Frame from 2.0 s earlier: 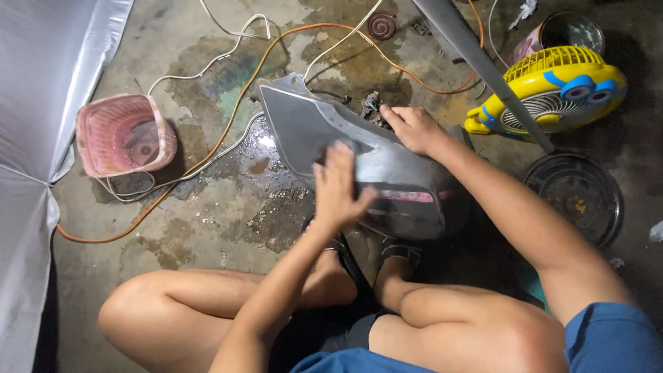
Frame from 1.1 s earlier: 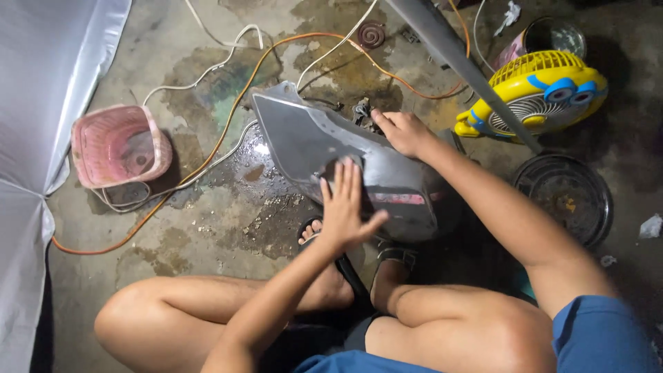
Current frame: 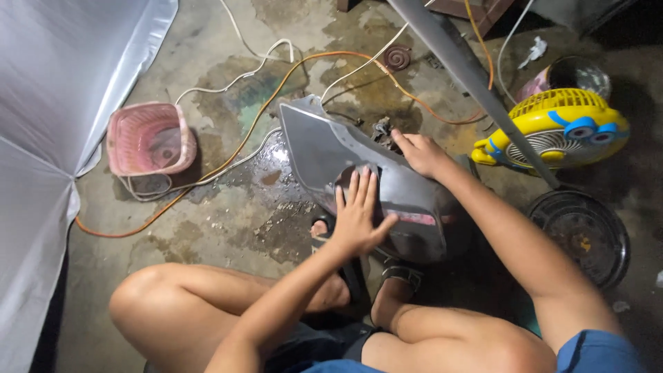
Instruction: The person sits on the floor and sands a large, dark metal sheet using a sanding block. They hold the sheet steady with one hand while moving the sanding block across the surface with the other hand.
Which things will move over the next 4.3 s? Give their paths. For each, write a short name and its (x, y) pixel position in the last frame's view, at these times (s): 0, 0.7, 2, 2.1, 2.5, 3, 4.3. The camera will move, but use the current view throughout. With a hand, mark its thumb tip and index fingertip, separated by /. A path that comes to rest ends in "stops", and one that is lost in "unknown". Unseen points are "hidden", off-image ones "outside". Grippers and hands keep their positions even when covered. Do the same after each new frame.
dark gray sandpaper piece: (358, 181) (352, 165) (338, 153) (363, 170) (360, 171) (335, 147) (364, 174)
left hand: (397, 219)/(374, 175) (397, 193)/(363, 155) (384, 178)/(348, 140) (410, 214)/(380, 165) (403, 210)/(377, 164) (382, 175)/(350, 137) (409, 220)/(383, 170)
right hand: (392, 131)/(395, 146) (395, 132)/(399, 149) (392, 131)/(407, 153) (392, 131)/(409, 154) (394, 132)/(415, 156) stops

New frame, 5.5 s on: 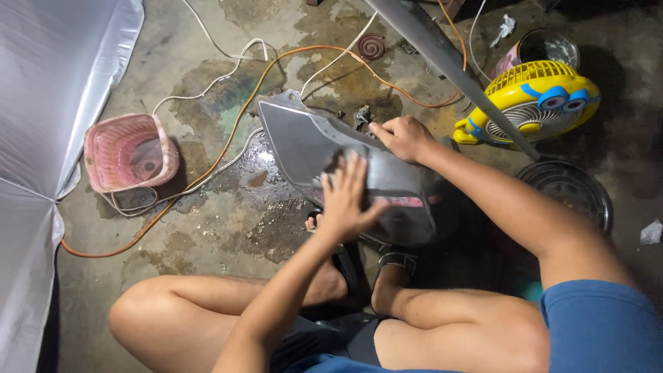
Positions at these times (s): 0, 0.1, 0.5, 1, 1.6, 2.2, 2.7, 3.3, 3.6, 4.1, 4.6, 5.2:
dark gray sandpaper piece: (345, 166) (317, 147) (308, 148) (316, 153) (343, 170) (348, 176) (316, 149) (337, 152) (334, 150) (328, 147) (322, 147) (348, 173)
left hand: (388, 205)/(364, 159) (362, 175)/(332, 139) (355, 172)/(321, 138) (364, 174)/(328, 141) (386, 207)/(357, 163) (397, 218)/(358, 172) (370, 181)/(327, 146) (342, 161)/(344, 154) (347, 157)/(346, 131) (352, 157)/(332, 129) (342, 157)/(329, 129) (367, 193)/(363, 160)
right hand: (373, 127)/(394, 149) (374, 125)/(395, 150) (372, 125)/(393, 149) (373, 124)/(388, 148) (378, 121)/(385, 144) (377, 123)/(384, 146) (379, 123)/(384, 146) (383, 121)/(385, 143) stops

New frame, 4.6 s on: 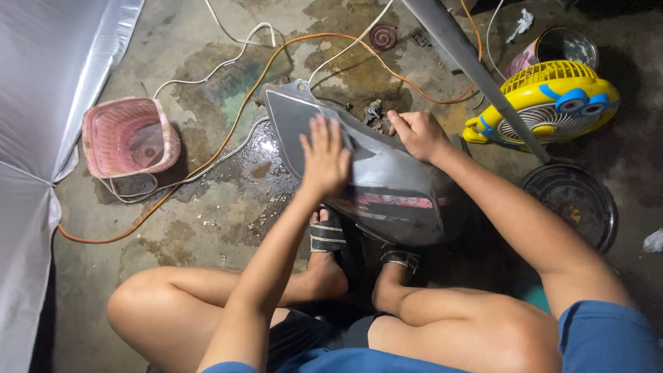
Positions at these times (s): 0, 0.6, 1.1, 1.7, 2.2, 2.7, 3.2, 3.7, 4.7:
dark gray sandpaper piece: (327, 137) (353, 165) (327, 128) (339, 136) (352, 152) (332, 139) (354, 157) (325, 131) (315, 128)
left hand: (347, 148)/(335, 118) (371, 186)/(369, 152) (346, 143)/(338, 111) (358, 154)/(368, 129) (368, 176)/(381, 151) (350, 157)/(358, 131) (386, 197)/(383, 149) (355, 158)/(349, 119) (349, 153)/(338, 114)

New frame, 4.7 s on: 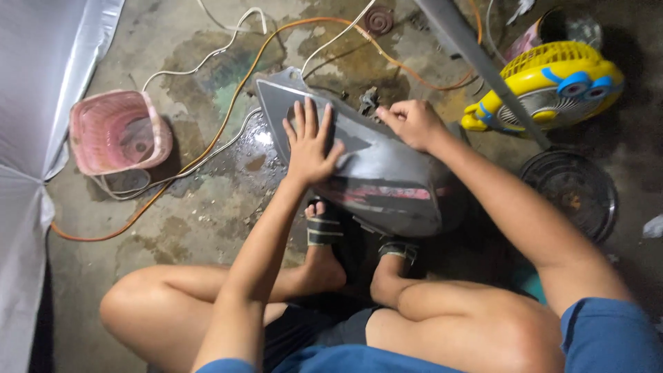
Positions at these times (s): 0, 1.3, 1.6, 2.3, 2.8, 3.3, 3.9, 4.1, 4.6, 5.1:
dark gray sandpaper piece: (308, 122) (316, 131) (330, 138) (326, 140) (304, 146) (330, 150) (346, 166) (309, 140) (347, 166) (325, 153)
left hand: (344, 147)/(331, 107) (349, 154)/(339, 116) (365, 169)/(356, 125) (359, 174)/(352, 127) (348, 171)/(321, 128) (362, 193)/(354, 143) (374, 221)/(370, 165) (349, 170)/(326, 124) (383, 220)/(373, 161) (356, 190)/(344, 143)

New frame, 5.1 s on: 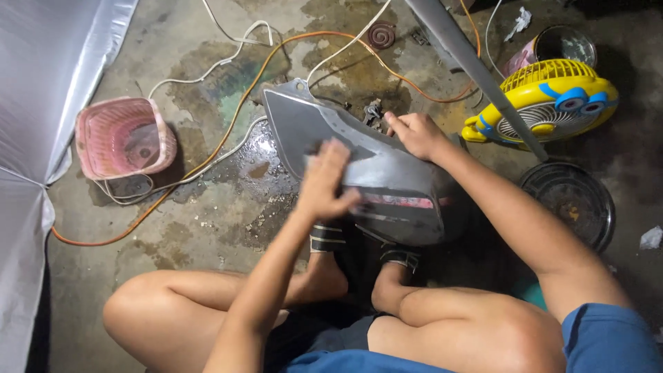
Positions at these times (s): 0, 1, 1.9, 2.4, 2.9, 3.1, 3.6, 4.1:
dark gray sandpaper piece: (328, 160) (319, 154) (331, 158) (316, 150) (351, 179) (320, 151) (316, 142) (333, 149)
left hand: (359, 196)/(348, 149) (364, 189)/(326, 142) (375, 181)/(338, 145) (359, 163)/(320, 136) (393, 217)/(362, 170) (355, 177)/(331, 140) (377, 190)/(345, 145) (331, 155)/(335, 137)

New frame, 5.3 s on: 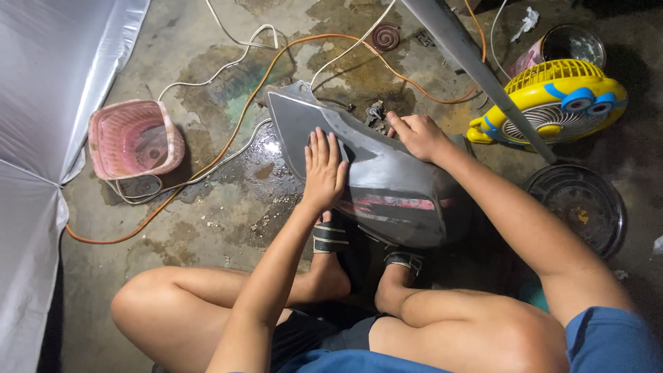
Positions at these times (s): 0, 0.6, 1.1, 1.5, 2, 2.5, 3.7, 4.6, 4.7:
dark gray sandpaper piece: (326, 151) (331, 151) (322, 140) (309, 135) (311, 144) (330, 151) (326, 142) (355, 162) (337, 145)
left hand: (347, 163)/(333, 133) (351, 160)/(341, 131) (343, 152)/(339, 124) (330, 144)/(324, 116) (339, 157)/(329, 127) (355, 172)/(350, 140) (356, 172)/(345, 133) (385, 209)/(380, 159) (368, 185)/(364, 141)
right hand: (391, 115)/(389, 139) (389, 116)/(389, 141) (391, 117)/(391, 141) (391, 117)/(389, 141) (396, 111)/(393, 142) (396, 112)/(399, 149) (396, 113)/(392, 145) (395, 110)/(400, 150) (396, 112)/(404, 152)

